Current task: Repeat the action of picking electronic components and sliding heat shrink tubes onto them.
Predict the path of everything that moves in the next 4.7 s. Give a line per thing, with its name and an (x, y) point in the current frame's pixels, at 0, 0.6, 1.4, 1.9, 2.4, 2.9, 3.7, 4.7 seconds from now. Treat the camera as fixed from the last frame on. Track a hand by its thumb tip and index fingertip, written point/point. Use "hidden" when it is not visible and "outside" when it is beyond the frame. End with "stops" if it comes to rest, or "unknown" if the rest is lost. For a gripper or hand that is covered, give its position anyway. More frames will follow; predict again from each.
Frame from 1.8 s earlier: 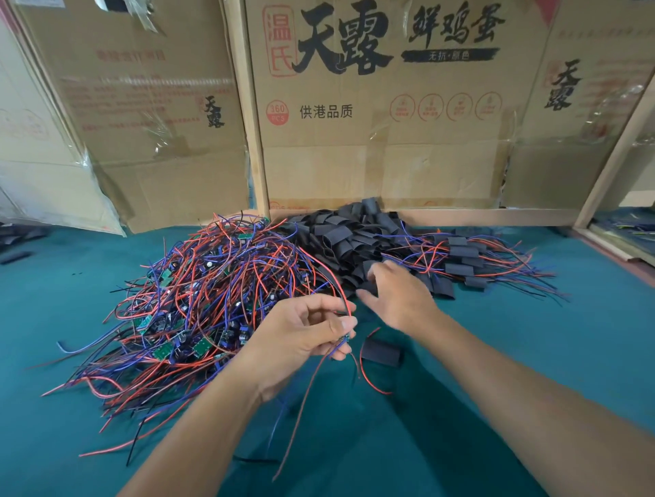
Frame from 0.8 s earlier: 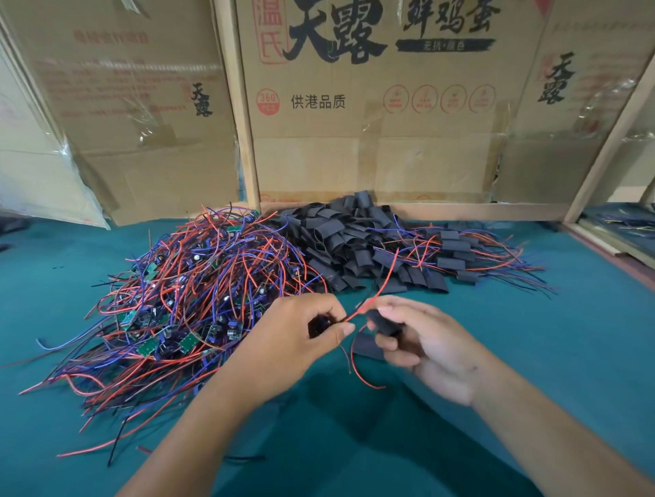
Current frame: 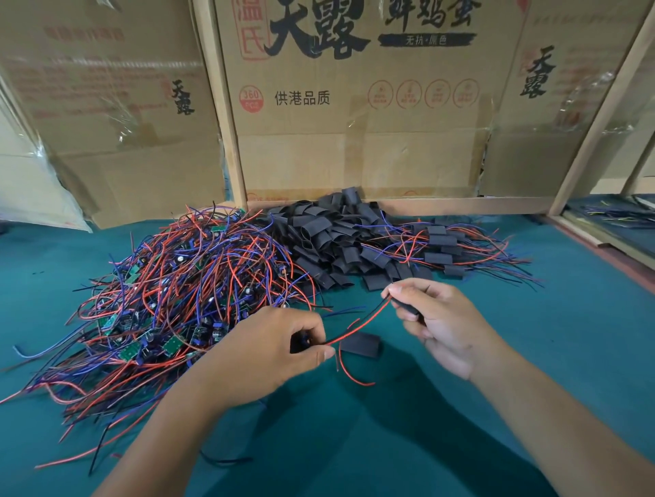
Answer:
small circuit board with coloured wires: (301, 340) (291, 400) (295, 406) (297, 410) (291, 395) (290, 395) (292, 396) (339, 319)
black heat shrink tube: (408, 307) (384, 319) (377, 335) (375, 339) (366, 321) (383, 298) (366, 311) (363, 311)
left hand: (333, 350)/(316, 355) (339, 309)/(347, 334) (363, 327)/(367, 350) (358, 323)/(365, 346) (345, 314)/(350, 340) (351, 320)/(359, 344) (346, 319)/(347, 328) (344, 330)/(328, 326)
right hand: (389, 291)/(382, 301) (374, 295)/(363, 317) (360, 312)/(370, 310) (360, 309)/(365, 314) (367, 320)/(345, 314) (392, 290)/(364, 292) (373, 311)/(355, 307) (364, 320)/(351, 306)

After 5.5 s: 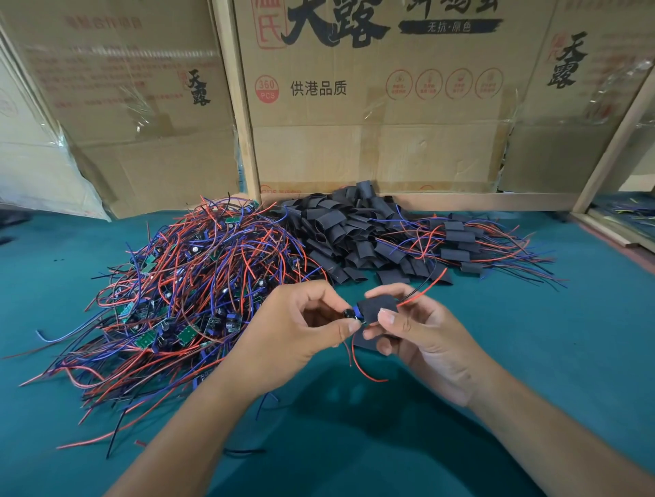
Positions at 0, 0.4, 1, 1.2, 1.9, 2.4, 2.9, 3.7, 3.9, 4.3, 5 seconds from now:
small circuit board with coloured wires: (353, 313) (353, 314) (353, 314) (351, 315) (352, 328) (352, 326) (352, 323) (349, 324) (347, 323) (353, 322) (363, 325)
black heat shrink tube: (378, 308) (376, 308) (369, 309) (364, 309) (369, 319) (368, 319) (372, 318) (366, 322) (363, 322) (371, 323) (378, 334)
left hand: (358, 324)/(350, 322) (355, 325)/(345, 323) (352, 321)/(344, 323) (349, 323)/(339, 323) (354, 338)/(345, 339) (353, 337)/(345, 337) (348, 331)/(343, 329) (349, 334)/(345, 330) (350, 333)/(343, 327) (354, 336)/(350, 325) (355, 337)/(353, 330)
right hand: (377, 319)/(365, 297) (379, 314)/(362, 296) (378, 311)/(375, 296) (377, 312)/(377, 303) (371, 316)/(368, 321) (372, 315)/(368, 321) (377, 320)/(362, 316) (371, 316)/(363, 318) (368, 320)/(363, 326) (372, 308)/(381, 313) (371, 305)/(377, 325)

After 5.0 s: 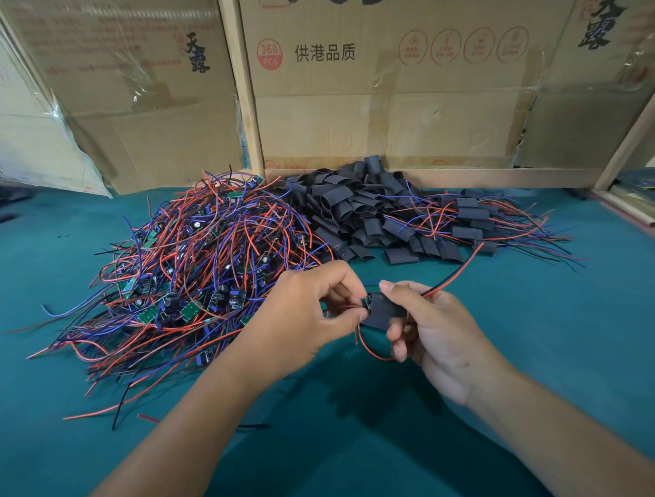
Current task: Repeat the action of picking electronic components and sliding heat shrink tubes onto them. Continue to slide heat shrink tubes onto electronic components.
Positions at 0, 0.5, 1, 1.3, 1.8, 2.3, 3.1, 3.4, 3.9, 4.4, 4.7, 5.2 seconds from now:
small circuit board with coloured wires: (370, 302) (366, 293) (363, 283) (365, 283) (371, 283) (369, 284) (474, 183) hidden hidden hidden hidden hidden
black heat shrink tube: (386, 312) (384, 291) (381, 281) (381, 278) (380, 280) (376, 282) (478, 182) hidden hidden hidden hidden hidden
small circuit board with coloured wires: (254, 180) (254, 180) (254, 180) (254, 180) (254, 180) (254, 180) (254, 180) (254, 180) (255, 168) (256, 154) (369, 154) (397, 249)
left hand: (362, 315)/(360, 307) (356, 302)/(356, 297) (355, 293)/(354, 290) (359, 293)/(357, 290) (367, 295)/(357, 290) (361, 294)/(358, 292) (357, 297)/(355, 296) (363, 316)/(337, 324) (361, 317)/(323, 328) (356, 311)/(318, 322) (349, 297)/(315, 314) (342, 276)/(345, 276)
right hand: (379, 282)/(385, 303) (397, 275)/(370, 285) (400, 269)/(379, 263) (398, 273)/(374, 261) (396, 277)/(375, 261) (390, 277)/(376, 270) (481, 171)/(480, 178) (346, 213)/(343, 219) (238, 183)/(245, 193) (260, 149)/(270, 155) (379, 153)/(362, 159) (403, 255)/(375, 251)

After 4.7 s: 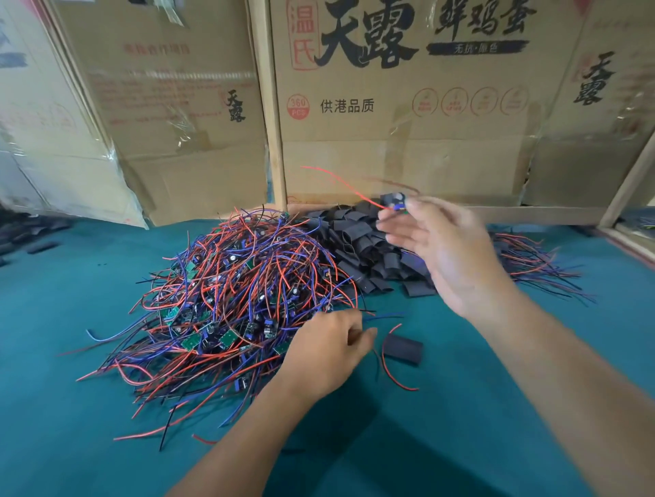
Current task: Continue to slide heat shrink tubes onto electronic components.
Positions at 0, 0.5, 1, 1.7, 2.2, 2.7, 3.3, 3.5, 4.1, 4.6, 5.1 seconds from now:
small circuit board with coloured wires: (397, 203) (422, 285) (409, 290) (363, 285) (341, 269) (338, 282) (344, 294) (343, 289) (330, 280) (351, 288) hidden
black heat shrink tube: hidden hidden hidden hidden hidden (393, 265) (400, 349) (428, 366) (427, 326) (379, 342) (421, 362)
left hand: (375, 328)/(345, 344) (370, 308)/(373, 309) (406, 321)/(389, 336) (376, 289)/(374, 295) (338, 269)/(352, 265) (355, 285)/(332, 296) (361, 291)/(332, 317) (362, 286)/(337, 293) (345, 273)/(339, 265) (371, 292)/(358, 266) (359, 320)/(353, 300)
right hand: (405, 202)/(391, 208) (427, 291)/(402, 286) (414, 296)/(389, 297) (400, 305)/(395, 339) (395, 263)/(396, 274) (389, 274)/(392, 271) (395, 359)/(393, 344) (395, 374)/(391, 355) (407, 325)/(411, 332) (381, 351)/(375, 342) (419, 358)/(412, 368)

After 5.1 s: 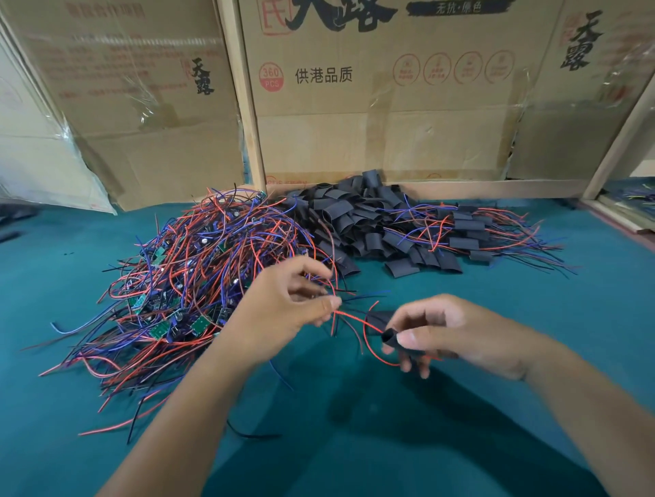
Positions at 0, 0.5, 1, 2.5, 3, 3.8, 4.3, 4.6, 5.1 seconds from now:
small circuit board with coloured wires: hidden hidden hidden (320, 400) (320, 397) (319, 391) (333, 358) (336, 355) (357, 335)
black heat shrink tube: (399, 340) (404, 358) (417, 350) (432, 303) (428, 313) (404, 336) (390, 350) (387, 349) (380, 337)
left hand: (336, 300)/(329, 279) (370, 368)/(363, 328) (406, 358)/(396, 355) (386, 315)/(375, 340) (388, 316)/(380, 341) (383, 333)/(376, 330) (351, 375)/(337, 359) (349, 367)/(343, 351) (366, 347)/(357, 334)
right hand: (395, 337)/(390, 347) (404, 359)/(401, 363) (420, 350)/(411, 354) (429, 317)/(418, 297) (430, 324)/(411, 306) (399, 350)/(390, 327) (376, 361)/(368, 336) (372, 360)/(364, 332) (373, 352)/(368, 326)

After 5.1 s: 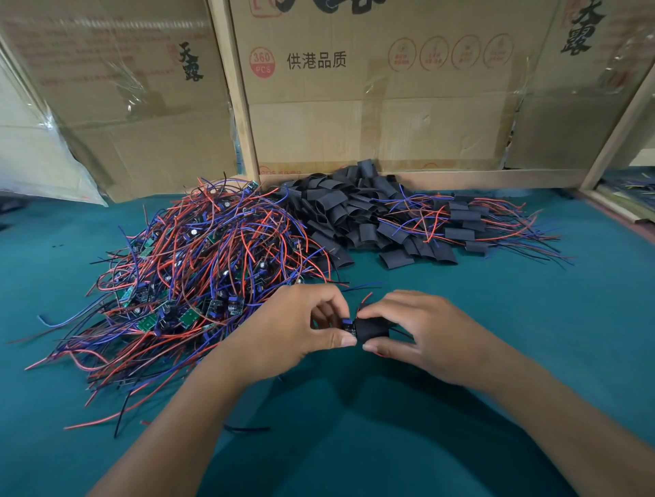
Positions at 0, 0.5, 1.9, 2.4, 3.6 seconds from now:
small circuit board with coloured wires: (348, 327) (352, 319) (356, 321) (357, 325) (374, 310)
black heat shrink tube: (372, 329) (376, 319) (374, 321) (371, 326) (385, 309)
left hand: (357, 339)/(348, 325) (350, 335)/(350, 311) (349, 325)/(346, 310) (349, 321)/(340, 309) (350, 291)/(356, 311)
right hand: (364, 344)/(360, 318) (369, 330)/(363, 303) (363, 333)/(358, 305) (360, 338)/(352, 309) (381, 309)/(374, 298)

